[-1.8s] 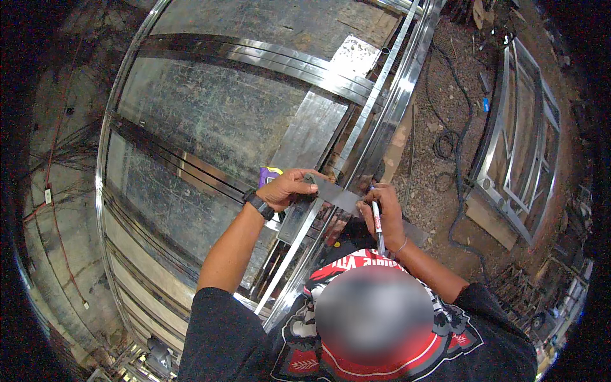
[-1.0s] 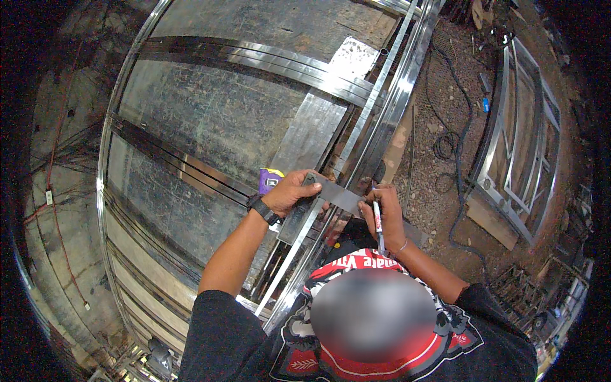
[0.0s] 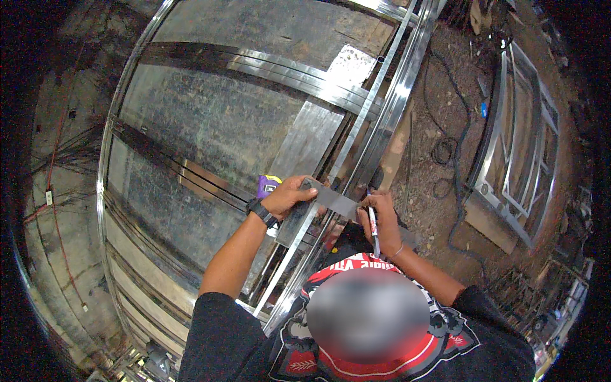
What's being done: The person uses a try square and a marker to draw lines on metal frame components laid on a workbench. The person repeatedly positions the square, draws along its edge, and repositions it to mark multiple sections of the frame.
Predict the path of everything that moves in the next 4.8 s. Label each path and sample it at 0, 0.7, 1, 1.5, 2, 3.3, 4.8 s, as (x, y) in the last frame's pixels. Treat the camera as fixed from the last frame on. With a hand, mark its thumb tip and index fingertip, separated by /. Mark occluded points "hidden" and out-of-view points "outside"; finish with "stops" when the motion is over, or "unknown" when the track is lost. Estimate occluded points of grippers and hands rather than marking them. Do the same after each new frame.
steel try square: (335, 202) (337, 205) (333, 212) (385, 174) (429, 101) (417, 135) (341, 199)
white marker pen: (373, 226) (373, 231) (381, 230) (437, 196) (468, 122) (468, 147) (387, 209)
long thin metal strip: (335, 171) (335, 171) (332, 175) (329, 169) (315, 164) (326, 168) (326, 177)
left hand: (318, 190)/(321, 187) (316, 187)/(323, 188) (318, 182)/(324, 186) (323, 187)/(318, 191) (299, 200)/(296, 200) (321, 183)/(317, 193) (308, 172)/(318, 186)
right hand: (362, 210)/(368, 202) (363, 215)/(365, 205) (367, 218)/(368, 209) (419, 183)/(425, 171) (453, 110)/(455, 99) (446, 143)/(449, 136) (375, 199)/(374, 192)

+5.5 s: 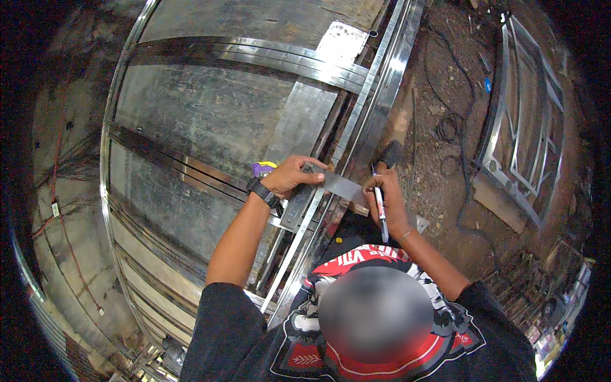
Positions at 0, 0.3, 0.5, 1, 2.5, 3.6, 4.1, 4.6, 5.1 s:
white marker pen: (380, 207) (384, 205) (387, 207) (366, 186) (382, 210) (384, 209) (384, 209) (385, 209) (382, 200)
right hand: (370, 192)/(372, 185) (371, 191)/(377, 181) (372, 191)/(378, 180) (345, 181)/(349, 174) (366, 194)/(375, 187) (370, 193)/(378, 188) (370, 193)/(380, 187) (373, 192)/(381, 188) (364, 193)/(369, 181)

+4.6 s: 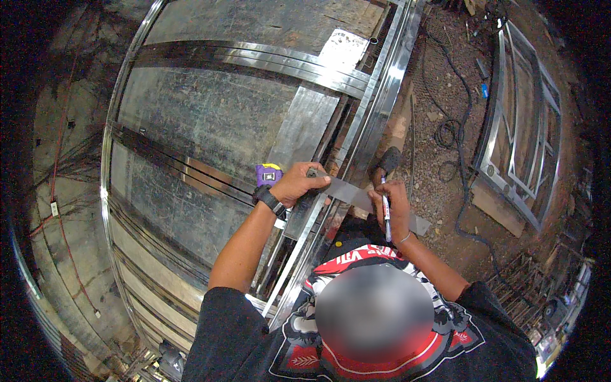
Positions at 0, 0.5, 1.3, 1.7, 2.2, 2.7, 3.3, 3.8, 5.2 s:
steel try square: (346, 192) (345, 192) (337, 191) (337, 191) (342, 194) (339, 191) (395, 94) (395, 90) (340, 97)
white marker pen: (386, 210) (383, 200) (370, 193) (368, 191) (386, 195) (399, 209) (460, 120) (461, 117) (419, 129)
long thin metal strip: (340, 163) (340, 163) (340, 163) (340, 163) (340, 163) (339, 154) (316, 160) (311, 161) (319, 164)
left hand: (331, 180)/(325, 181) (330, 181)/(324, 181) (330, 181)/(326, 181) (330, 181)/(325, 182) (330, 181)/(326, 182) (313, 151)/(331, 170) (314, 178)/(310, 172) (307, 176)/(305, 172) (309, 175)/(316, 176)
right hand: (373, 193)/(382, 189) (365, 194)/(370, 182) (352, 188)/(354, 183) (348, 187)/(350, 179) (366, 188)/(369, 178) (382, 198)/(388, 193) (434, 112)/(441, 105) (436, 111)/(443, 107) (386, 116)/(397, 110)

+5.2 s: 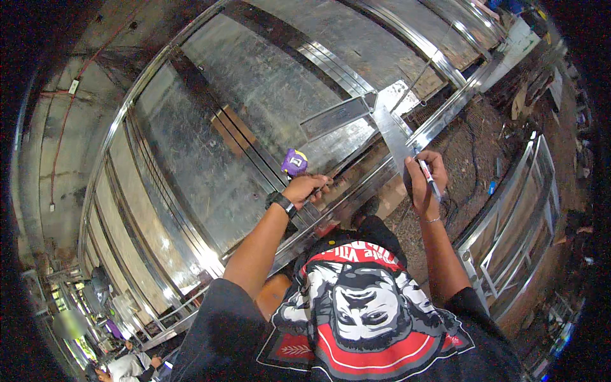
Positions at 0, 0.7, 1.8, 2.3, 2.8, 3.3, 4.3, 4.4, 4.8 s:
steel try square: (388, 128) (322, 87) (315, 103) stops
white marker pen: (430, 179) (341, 97) (371, 169) (375, 170) (375, 168) (377, 166) (289, 82) (289, 82) (271, 90)
long thin metal strip: (339, 174) (336, 171) (333, 173) (330, 169) (331, 167) (330, 166) (334, 173) (340, 175) (365, 168)
left hand: (325, 180)/(329, 183) (327, 183)/(328, 187) (325, 190)/(332, 177) (322, 187)/(331, 174) (323, 185)/(330, 173) (322, 185)/(330, 172) (329, 187)/(326, 186) (335, 186)/(334, 185) (346, 195)/(343, 194)
right hand: (411, 159)/(419, 158) (341, 97)/(339, 85) (344, 172)/(356, 167) (345, 172)/(356, 169) (345, 172)/(357, 167) (346, 168)/(354, 163) (282, 75)/(299, 68) (281, 80)/(300, 73) (264, 91)/(284, 81)

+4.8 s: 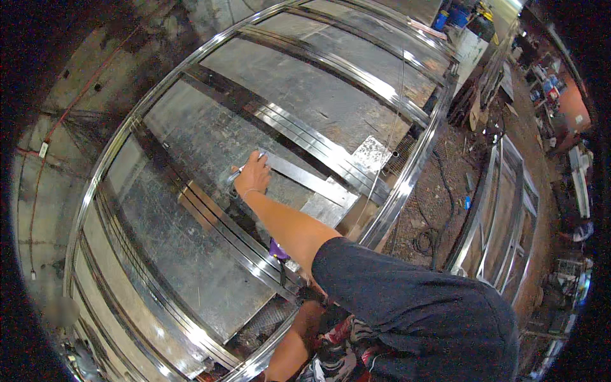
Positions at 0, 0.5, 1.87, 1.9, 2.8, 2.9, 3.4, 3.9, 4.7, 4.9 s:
white marker pen: (244, 167) (250, 160) (356, 202) (357, 200) (347, 201) (343, 204) (337, 211) (338, 216) (341, 201) (341, 203)
long thin metal strip: (351, 234) (349, 221) (331, 248) (331, 248) (320, 252) (321, 254) (320, 256) (321, 256) (324, 242) (324, 241)
left hand: (337, 263)/(333, 262) (339, 269)/(335, 268) (327, 257)/(324, 257) (327, 257)/(324, 257) (315, 265)/(314, 265) (316, 265)/(313, 264) (316, 267)/(313, 265) (316, 265)/(314, 264) (322, 254)/(318, 254) (322, 251)/(318, 251)
right hand: (237, 169)/(257, 156) (250, 162)/(260, 150) (339, 217)/(340, 212) (339, 216)/(341, 211) (325, 224)/(340, 219) (324, 225)/(338, 223) (322, 234)/(336, 228) (323, 235)/(337, 228) (326, 213)/(338, 209) (327, 210)/(340, 207)

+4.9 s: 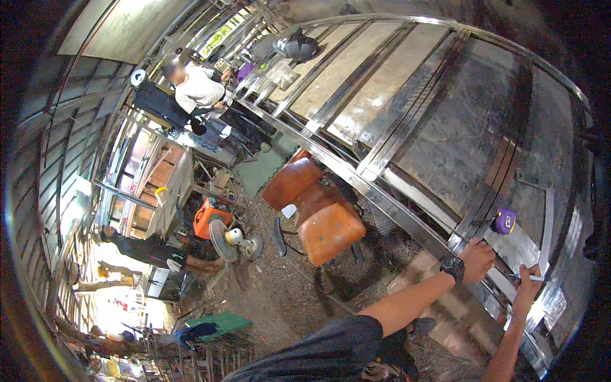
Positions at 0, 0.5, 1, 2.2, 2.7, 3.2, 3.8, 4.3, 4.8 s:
white marker pen: (531, 278) (532, 281) (535, 285) (530, 287) (543, 279) (538, 270) (533, 259) stops
right hand: (526, 265)/(527, 278) (529, 267)/(530, 281) (529, 269)/(529, 284) (519, 270)/(519, 283) (534, 261)/(534, 276) (524, 259)/(525, 270) (516, 256)/(520, 264) stops

